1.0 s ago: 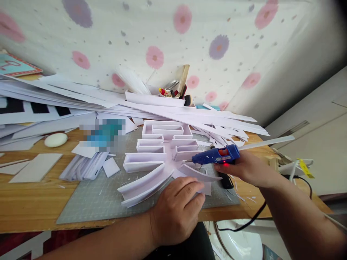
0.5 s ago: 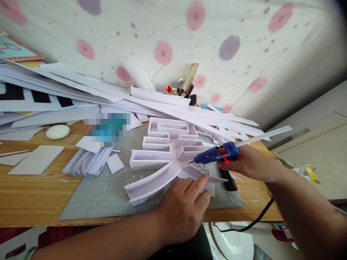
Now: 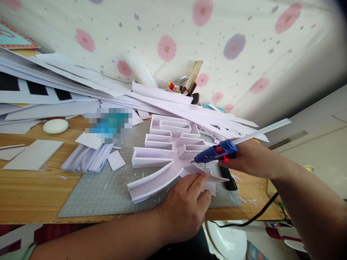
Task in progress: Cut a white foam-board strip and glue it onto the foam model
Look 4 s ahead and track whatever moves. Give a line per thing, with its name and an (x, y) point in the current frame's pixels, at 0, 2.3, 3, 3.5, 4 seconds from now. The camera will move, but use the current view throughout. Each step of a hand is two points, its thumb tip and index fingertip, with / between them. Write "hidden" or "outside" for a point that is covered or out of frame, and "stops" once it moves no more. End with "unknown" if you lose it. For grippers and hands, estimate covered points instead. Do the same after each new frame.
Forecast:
blue hot glue gun: (218, 152) (210, 152) (195, 150) (206, 146) (237, 146)
right hand: (222, 160)/(221, 160) (221, 157)/(219, 158) (209, 154)/(212, 157) (217, 150)/(223, 153) (234, 157)/(237, 159)

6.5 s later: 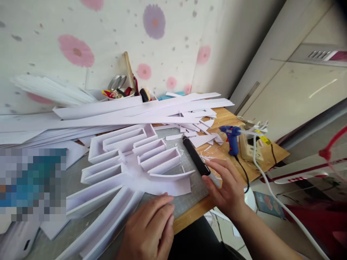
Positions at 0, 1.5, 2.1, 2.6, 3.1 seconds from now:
curved white foam-board strip: (172, 176) (174, 176) (175, 177) (163, 180) (152, 180)
right hand: (207, 174)/(208, 161) (196, 173)/(190, 172) (196, 175)/(191, 170) (170, 181)/(161, 171) (155, 177)/(149, 175)

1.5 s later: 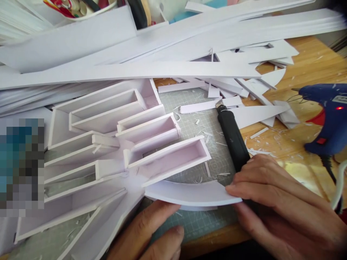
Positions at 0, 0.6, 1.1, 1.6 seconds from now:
curved white foam-board strip: (192, 195) (196, 195) (172, 211) (154, 195)
right hand: (238, 194)/(228, 193) (240, 201)/(233, 196) (183, 235)/(163, 213) (153, 205)/(143, 191)

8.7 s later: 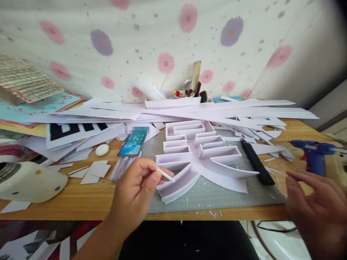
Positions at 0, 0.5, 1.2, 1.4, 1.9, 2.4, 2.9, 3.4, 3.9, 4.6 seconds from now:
small thin white foam stick: (165, 175) (199, 154) (208, 156) (209, 157) hidden hidden hidden hidden hidden hidden
left hand: (159, 169)/(160, 172) (200, 156)/(200, 158) (206, 155)/(208, 157) (206, 156)/(208, 159) (204, 159)/(207, 164) (204, 157)/(206, 162) (204, 159)/(207, 163) (205, 159)/(209, 163) (205, 159)/(208, 164) (204, 157)/(207, 160)
right hand: (283, 173)/(288, 174) (256, 188)/(255, 183) (256, 185)/(255, 181) (256, 185)/(255, 180) (256, 185)/(255, 181) (255, 185)/(255, 182) (255, 184)/(254, 180) (252, 181)/(250, 175) stops

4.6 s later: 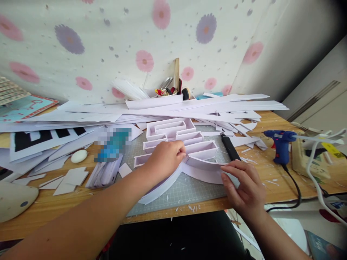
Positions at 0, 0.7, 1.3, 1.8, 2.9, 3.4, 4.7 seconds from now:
left hand: (181, 154)/(184, 157) (183, 157)/(186, 162) (183, 158)/(186, 163) (183, 157)/(186, 162) (185, 154)/(188, 159) (185, 155)/(188, 158) (117, 196)/(119, 193)

